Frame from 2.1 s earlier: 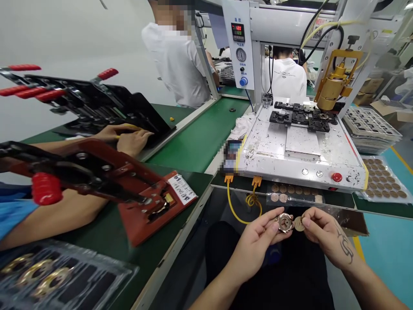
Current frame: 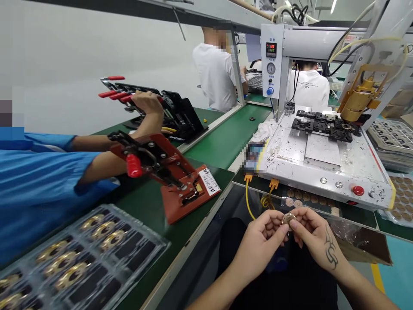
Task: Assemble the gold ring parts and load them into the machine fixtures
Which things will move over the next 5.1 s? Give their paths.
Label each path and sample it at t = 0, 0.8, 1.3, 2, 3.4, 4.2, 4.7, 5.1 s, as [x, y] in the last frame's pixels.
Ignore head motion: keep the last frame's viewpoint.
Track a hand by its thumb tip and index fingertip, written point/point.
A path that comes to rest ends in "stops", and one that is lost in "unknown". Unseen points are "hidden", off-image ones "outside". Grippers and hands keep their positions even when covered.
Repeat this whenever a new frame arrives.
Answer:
gold ring part: [288, 220] [271, 225] [239, 194] [193, 193] [182, 203] stops
gold ring part: [113, 239] [113, 239] [113, 239] [113, 239] [113, 239] [113, 239] [111, 238] [99, 233]
gold ring part: hidden hidden [134, 223] [179, 199] hidden outside stops
small gold disc: [288, 220] [272, 225] [241, 193] [195, 192] hidden hidden hidden hidden
red-handled toggle press lever: [134, 165] [134, 165] [134, 178] [113, 117] hidden [134, 167] stops
left hand: [291, 225]/[288, 223] [274, 223]/[271, 224] [170, 170]/[145, 196] [174, 205]/[175, 205] outside [59, 276]/[52, 287] [118, 236]/[111, 234] [115, 227]/[114, 228]
right hand: [290, 219]/[288, 219] [275, 239]/[264, 219] [240, 204]/[237, 189] [198, 200]/[195, 192] unknown

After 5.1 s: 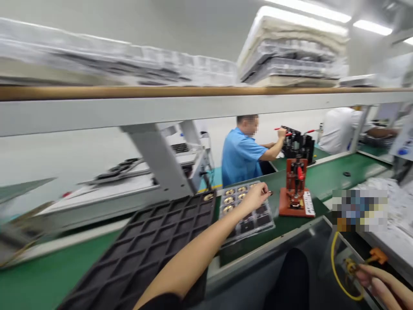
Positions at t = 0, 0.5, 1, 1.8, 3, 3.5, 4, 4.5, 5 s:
gold ring part: [268, 193] outside hidden outside outside stops
left hand: [272, 195]/[271, 195] [412, 267]/outside outside outside outside outside outside outside outside

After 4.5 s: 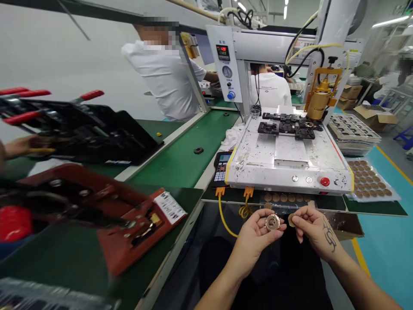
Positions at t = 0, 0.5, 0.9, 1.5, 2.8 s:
gold ring part: [273, 223] [271, 233] [271, 236] [272, 237] [258, 232]
small gold disc: [292, 220] [289, 231] [284, 236] [273, 239] [257, 233]
left hand: [284, 232]/[274, 215] [266, 232]/[272, 218] [264, 237]/[271, 220] [265, 240]/[272, 221] [261, 239]/[260, 238]
right hand: [293, 216]/[295, 220] [291, 225]/[295, 235] [286, 229]/[291, 239] [275, 233]/[281, 242] [259, 235]/[263, 236]

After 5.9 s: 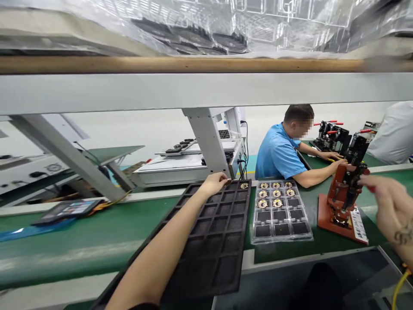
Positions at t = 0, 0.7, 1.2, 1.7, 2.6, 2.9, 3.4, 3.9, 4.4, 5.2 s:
gold ring part: [225, 180] [234, 185] [234, 185] hidden hidden hidden hidden hidden hidden hidden
gold ring part: [277, 203] [277, 203] [309, 202] outside hidden hidden hidden hidden hidden hidden
left hand: [232, 179]/[228, 180] [264, 190]/[262, 190] [305, 202]/[306, 204] outside unknown

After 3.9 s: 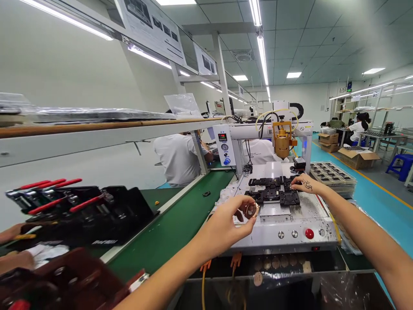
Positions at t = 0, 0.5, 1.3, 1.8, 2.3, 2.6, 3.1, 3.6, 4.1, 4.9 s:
gold ring part: [251, 209] [234, 272] [243, 294] [253, 291] [241, 303] [237, 308] outside outside outside outside
small gold disc: hidden hidden hidden [291, 287] [274, 294] [275, 306] outside [265, 301] [269, 302] outside
left hand: [253, 217]/[257, 209] [238, 288]/[241, 268] [256, 308]/[258, 295] [262, 305]/[263, 288] [255, 309]/[258, 289] outside/[257, 294] outside/[256, 298] outside/[256, 300] outside/[258, 299] outside/[260, 299]
right hand: [290, 183]/[291, 182] [328, 233]/[336, 231] [265, 295]/[258, 297] [291, 288]/[289, 291] [274, 286]/[279, 291] [276, 294]/[282, 309] [258, 308]/outside [268, 292]/[269, 306] [272, 295]/outside outside

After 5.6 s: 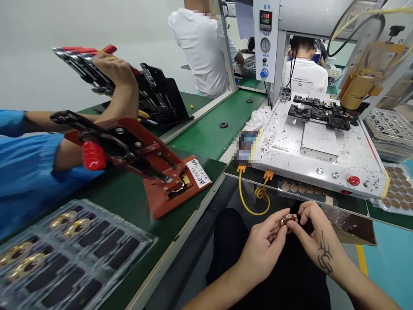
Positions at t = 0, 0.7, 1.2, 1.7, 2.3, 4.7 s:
gold ring part: [288, 220] [264, 203] [247, 184] [213, 172] [199, 174] [184, 187]
small gold disc: [288, 220] [261, 208] [238, 192] [200, 178] [189, 177] hidden
red-handled toggle press lever: [94, 155] [94, 155] [106, 163] [55, 90] stops
left hand: [290, 227]/[292, 211] [265, 212]/[264, 213] [113, 170]/[118, 192] unknown
right hand: [293, 220]/[301, 225] [265, 218]/[260, 197] [242, 200]/[231, 189] [201, 185]/[198, 176] [187, 183]/[185, 180] unknown

